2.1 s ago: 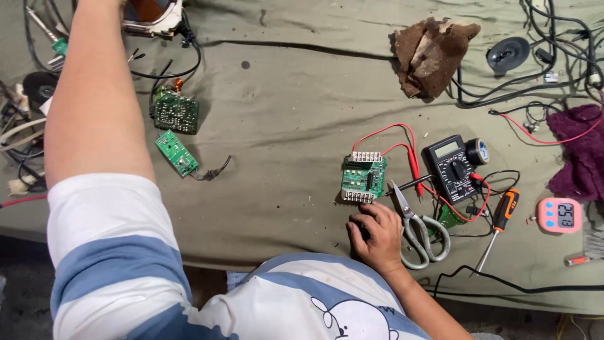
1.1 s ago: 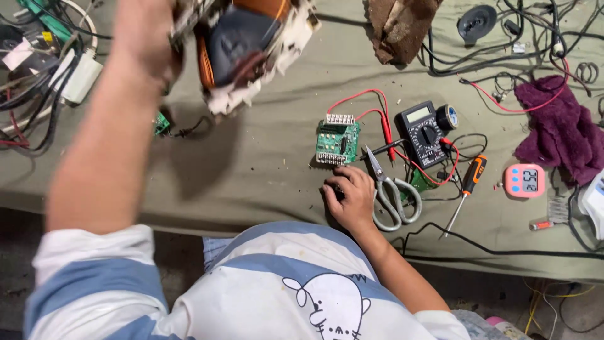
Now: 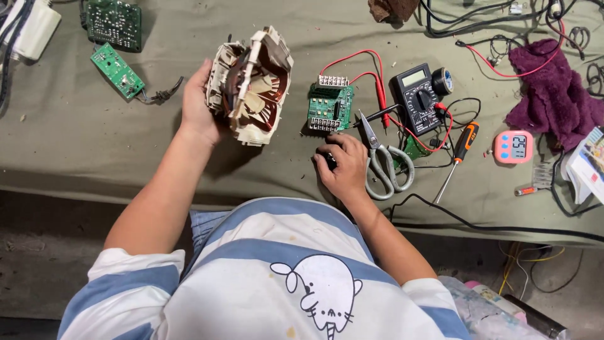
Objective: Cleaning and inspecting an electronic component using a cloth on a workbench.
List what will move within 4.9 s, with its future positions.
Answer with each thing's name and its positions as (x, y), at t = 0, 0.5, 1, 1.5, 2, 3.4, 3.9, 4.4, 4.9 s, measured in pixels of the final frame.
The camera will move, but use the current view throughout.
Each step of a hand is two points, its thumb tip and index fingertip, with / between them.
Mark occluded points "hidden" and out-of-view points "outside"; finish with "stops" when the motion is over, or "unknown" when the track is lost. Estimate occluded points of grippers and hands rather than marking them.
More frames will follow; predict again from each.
white plastic deflection yoke with copper coils: (251, 87) (255, 78) (257, 76) (254, 74) (260, 61) (259, 67) (258, 69) stops
brown cloth: (392, 9) (392, 9) (392, 9) (392, 9) (392, 9) (392, 9) (375, 2) outside (324, 50)
left hand: (211, 59)/(238, 62) (229, 35)/(243, 49) (232, 34)/(235, 49) (206, 45)/(209, 41) (237, 285)/(260, 251) (239, 60)/(239, 41) (233, 68)/(233, 42) stops
right hand: (317, 155)/(321, 151) (317, 156)/(322, 151) (318, 155)/(323, 149) (317, 156)/(322, 151) (314, 154)/(320, 150) (318, 151)/(321, 147) outside outside (295, 82)/(298, 83)

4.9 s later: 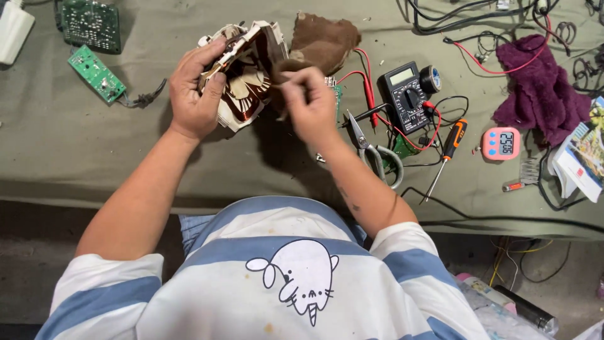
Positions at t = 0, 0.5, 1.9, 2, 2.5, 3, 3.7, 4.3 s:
white plastic deflection yoke with copper coils: (243, 74) (240, 70) (241, 65) (242, 63) (247, 69) (242, 65) (242, 65) (243, 58)
brown cloth: (316, 49) (297, 74) (299, 72) (300, 71) (301, 77) (299, 73) stops
left hand: (222, 72)/(224, 48) (224, 73)/(224, 48) (213, 77)/(227, 49) (212, 77)/(227, 48) (212, 77)/(226, 48) stops
right hand: (287, 84)/(291, 85) (272, 127)/(253, 114) (248, 97)/(233, 76) (251, 104)/(231, 77) (262, 122)/(245, 105) (246, 95)/(234, 80) (250, 111)/(236, 94) (245, 109)/(225, 86)

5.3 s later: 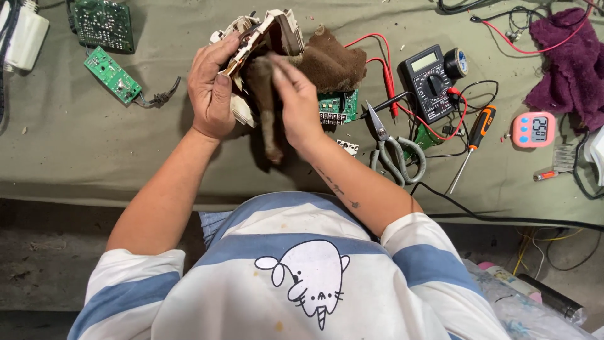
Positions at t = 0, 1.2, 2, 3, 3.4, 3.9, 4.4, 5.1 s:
right hand: (275, 72)/(269, 55) (246, 113)/(237, 101) (271, 129)/(255, 124) (246, 115)/(241, 88) (261, 89)/(257, 67) (260, 104)/(255, 84) (260, 121)/(252, 103) (271, 94)/(267, 77)

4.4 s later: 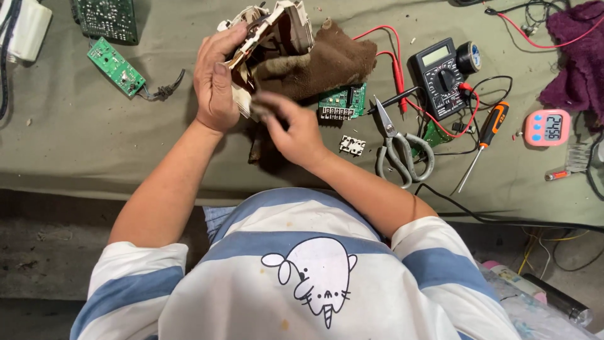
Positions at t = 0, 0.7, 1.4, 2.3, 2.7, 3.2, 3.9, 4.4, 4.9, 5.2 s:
brown cloth: (321, 64) (324, 62) (321, 64) (327, 61) (325, 64) (328, 67) (332, 70) (328, 68) (323, 62) (323, 64)
left hand: (218, 65)/(246, 35) (222, 66)/(249, 33) (218, 65)/(247, 27) (222, 65)/(249, 27) (223, 67)/(251, 28) (228, 63)/(249, 26) (231, 53)/(244, 28) (253, 85)/(241, 27) (258, 84)/(235, 28) (253, 80)/(232, 34)
right hand: (266, 115)/(258, 97) (277, 87)/(273, 70) (252, 94)/(245, 76) (268, 92)/(262, 85) (260, 104)/(255, 97) (266, 111)/(260, 103) (284, 124)/(278, 116) (282, 131)/(273, 122) (272, 131)/(276, 101) (283, 124)/(278, 105)

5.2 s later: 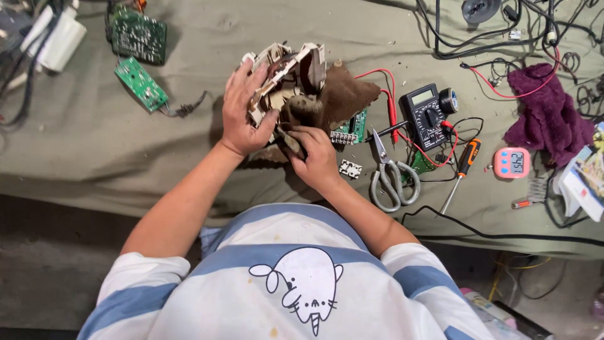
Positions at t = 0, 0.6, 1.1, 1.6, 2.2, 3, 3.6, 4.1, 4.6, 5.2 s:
brown cloth: (332, 100) (340, 94) (337, 99) (336, 98) (350, 93) (339, 98) (339, 97) (343, 102) (343, 100) (342, 95)
left hand: (277, 110)/(264, 71) (270, 119)/(260, 72) (272, 115)/(263, 72) (271, 113)/(263, 70) (276, 116)/(265, 71) (275, 112)/(264, 70) (342, 246)/(376, 226) unknown
right hand: (293, 149)/(290, 132) (297, 105)/(287, 88) (282, 134)/(276, 117) (281, 131)/(271, 98) (299, 99)/(291, 81) (283, 141)/(276, 124) (276, 137)/(276, 106) (275, 141)/(278, 111) (277, 138)/(280, 110) (285, 107)/(282, 90)

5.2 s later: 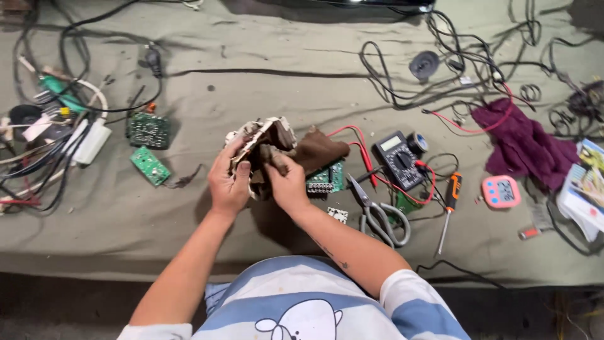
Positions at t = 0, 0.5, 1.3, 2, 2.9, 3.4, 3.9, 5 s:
left hand: (248, 165)/(239, 140) (237, 159)/(242, 142) stops
right hand: (264, 170)/(260, 156) (265, 184)/(256, 173) (257, 170)/(259, 165) (263, 186)/(265, 181) (268, 175)/(264, 163) (270, 176)/(261, 157) (269, 170)/(261, 156) (278, 196)/(263, 177)

